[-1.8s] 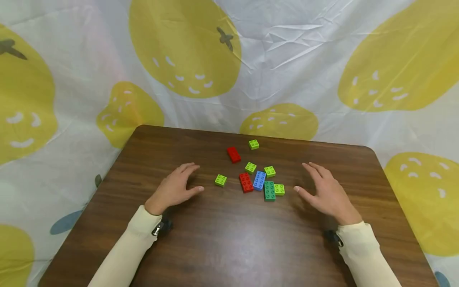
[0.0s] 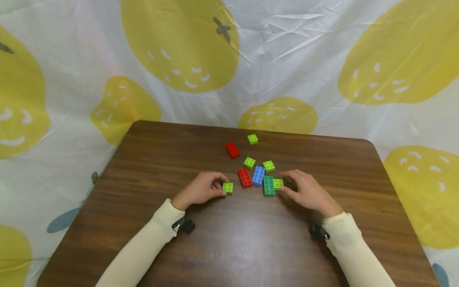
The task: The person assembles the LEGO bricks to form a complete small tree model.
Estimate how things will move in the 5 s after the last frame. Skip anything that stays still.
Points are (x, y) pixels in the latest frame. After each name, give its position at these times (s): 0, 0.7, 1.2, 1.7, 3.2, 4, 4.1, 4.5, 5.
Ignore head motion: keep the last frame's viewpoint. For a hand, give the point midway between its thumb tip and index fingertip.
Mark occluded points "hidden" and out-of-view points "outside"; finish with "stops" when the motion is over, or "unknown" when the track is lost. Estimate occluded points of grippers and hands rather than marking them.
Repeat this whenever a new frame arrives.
lime green square brick: (227, 187) (242, 211) (245, 213) (244, 212) (243, 214) hidden hidden hidden (246, 216)
lime green square brick: (278, 184) (278, 183) (280, 182) (278, 182) (247, 212) stops
left hand: (230, 186) (243, 208) (245, 210) (245, 209) (245, 209) (246, 208) stops
right hand: (280, 179) (278, 181) (280, 181) (278, 181) (249, 210) (247, 208) (246, 209) (247, 209) (257, 190)

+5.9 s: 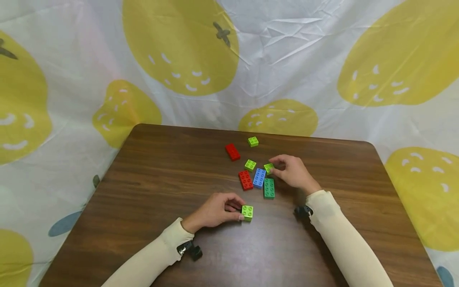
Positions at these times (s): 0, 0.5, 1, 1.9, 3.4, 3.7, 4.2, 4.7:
lime green square brick: (269, 168) (268, 169) (269, 170) (254, 201) (248, 210) stops
right hand: (270, 164) (269, 166) (269, 169) (253, 199) (249, 210) (249, 210) (253, 202) (260, 181)

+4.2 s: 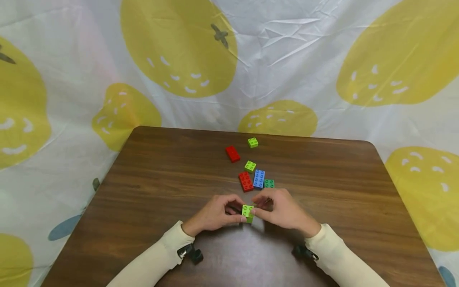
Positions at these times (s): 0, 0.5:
right hand: (253, 204) (260, 182)

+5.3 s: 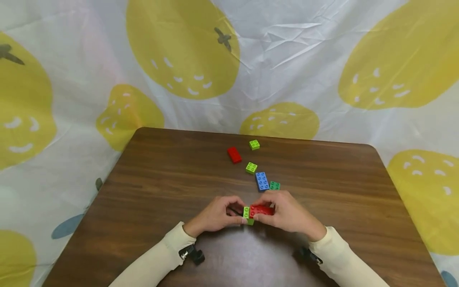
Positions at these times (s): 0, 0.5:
right hand: (255, 209) (255, 190)

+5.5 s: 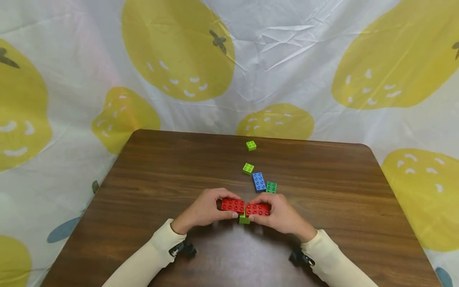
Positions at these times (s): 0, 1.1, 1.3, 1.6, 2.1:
right hand: (250, 209) (249, 210) (250, 209) (250, 206) (261, 193)

